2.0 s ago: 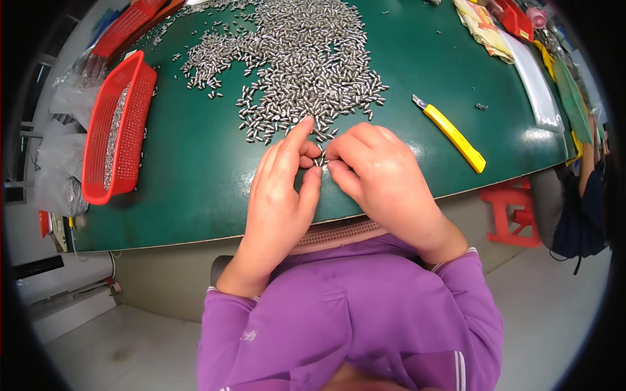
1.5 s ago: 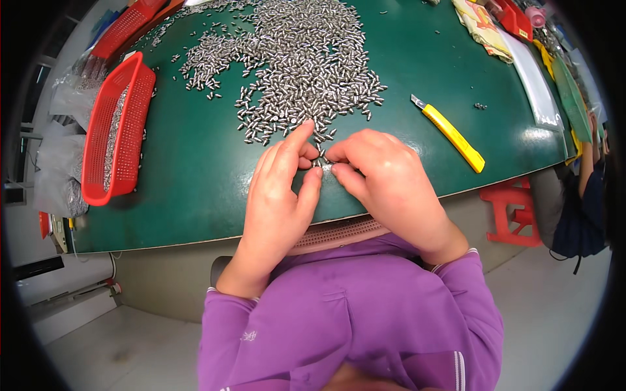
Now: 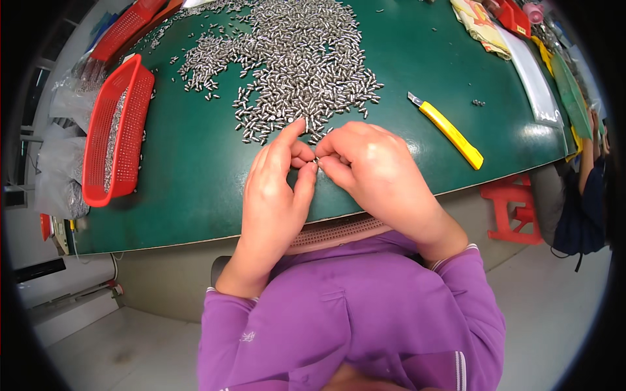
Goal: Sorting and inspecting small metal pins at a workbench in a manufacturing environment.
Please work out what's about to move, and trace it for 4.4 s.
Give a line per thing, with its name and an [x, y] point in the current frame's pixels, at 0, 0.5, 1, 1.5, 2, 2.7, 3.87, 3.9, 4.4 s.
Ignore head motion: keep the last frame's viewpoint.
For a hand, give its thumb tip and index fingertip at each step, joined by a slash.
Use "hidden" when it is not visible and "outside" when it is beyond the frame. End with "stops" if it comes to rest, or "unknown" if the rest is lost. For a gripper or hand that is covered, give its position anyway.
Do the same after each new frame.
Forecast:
left hand: [308, 165]/[301, 121] [301, 164]/[299, 122] [306, 166]/[300, 123] [306, 171]/[304, 131] [297, 173]/[298, 124] [286, 167]/[284, 115] [308, 163]/[309, 121] [308, 163]/[308, 122] [307, 171]/[307, 130]
right hand: [327, 159]/[325, 153] [332, 157]/[327, 151] [326, 162]/[325, 153] [327, 170]/[329, 160] [327, 171]/[328, 158] [340, 219]/[333, 208] [330, 163]/[328, 154] [329, 163]/[327, 153] [328, 166]/[333, 161]

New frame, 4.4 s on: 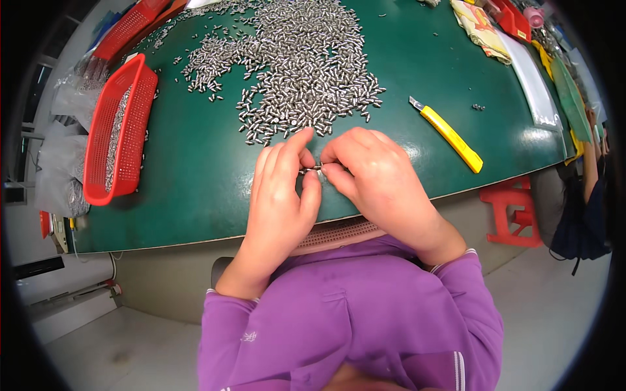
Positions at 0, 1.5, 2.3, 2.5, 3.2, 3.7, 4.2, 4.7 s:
small bunch of metal pins: [313, 169] [310, 167] [316, 166] [314, 166] [317, 169] [302, 175] [327, 228] hidden
left hand: [309, 173]/[310, 132] [302, 173]/[288, 117] [305, 170]/[296, 120] [307, 169]/[299, 122] [308, 177]/[300, 125] [290, 177]/[277, 117] [298, 157]/[295, 112] [309, 168]/[309, 123]
right hand: [330, 168]/[335, 163] [324, 174]/[320, 161] [331, 163]/[326, 153] [327, 164]/[326, 158] [326, 172]/[327, 161] [318, 182]/[315, 166] [343, 172]/[334, 148] [336, 163]/[332, 149]

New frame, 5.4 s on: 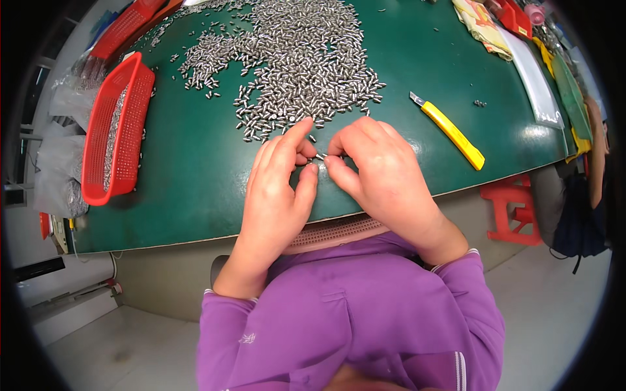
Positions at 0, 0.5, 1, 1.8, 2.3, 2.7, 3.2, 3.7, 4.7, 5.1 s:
small bunch of metal pins: [319, 157] [318, 161] [314, 162] [312, 171] stops
left hand: [308, 167]/[311, 120] [309, 165]/[316, 120] [306, 165]/[309, 122] [307, 175]/[302, 112] [300, 172]/[289, 103] [296, 170]/[291, 106] [297, 172]/[293, 107] [308, 173]/[301, 109] [292, 172]/[296, 117] [301, 173]/[302, 116]
right hand: [334, 161]/[341, 155] [334, 163]/[338, 155] [332, 164]/[334, 156] [328, 169]/[332, 161] [327, 171]/[331, 162] [326, 174]/[329, 163] [329, 177]/[328, 159] [332, 171]/[331, 163] [340, 168]/[334, 155] [334, 174]/[331, 163]

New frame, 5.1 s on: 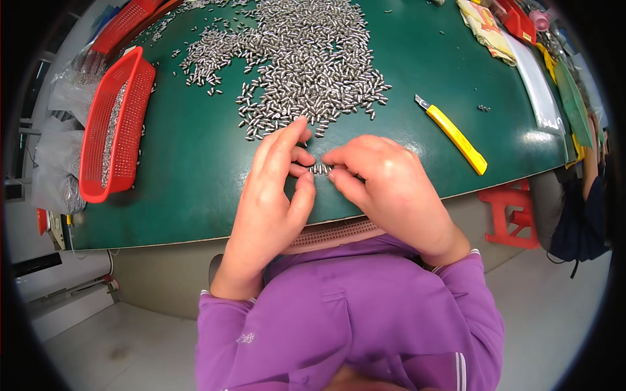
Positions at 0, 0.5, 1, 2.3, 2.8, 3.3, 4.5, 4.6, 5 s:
left hand: [303, 174]/[306, 117] [306, 177]/[312, 120] [306, 183]/[320, 130] [298, 185]/[306, 124] [275, 181]/[270, 116] [301, 161]/[307, 103] [310, 166]/[315, 127] [311, 169]/[312, 128] [304, 173]/[307, 131]
right hand: [337, 175]/[335, 165] [329, 179]/[330, 169] [328, 180]/[329, 171] [327, 182]/[328, 164] [315, 193]/[311, 177] [347, 168]/[345, 142] [334, 169]/[342, 166] [332, 170]/[340, 166] [330, 171]/[335, 162]

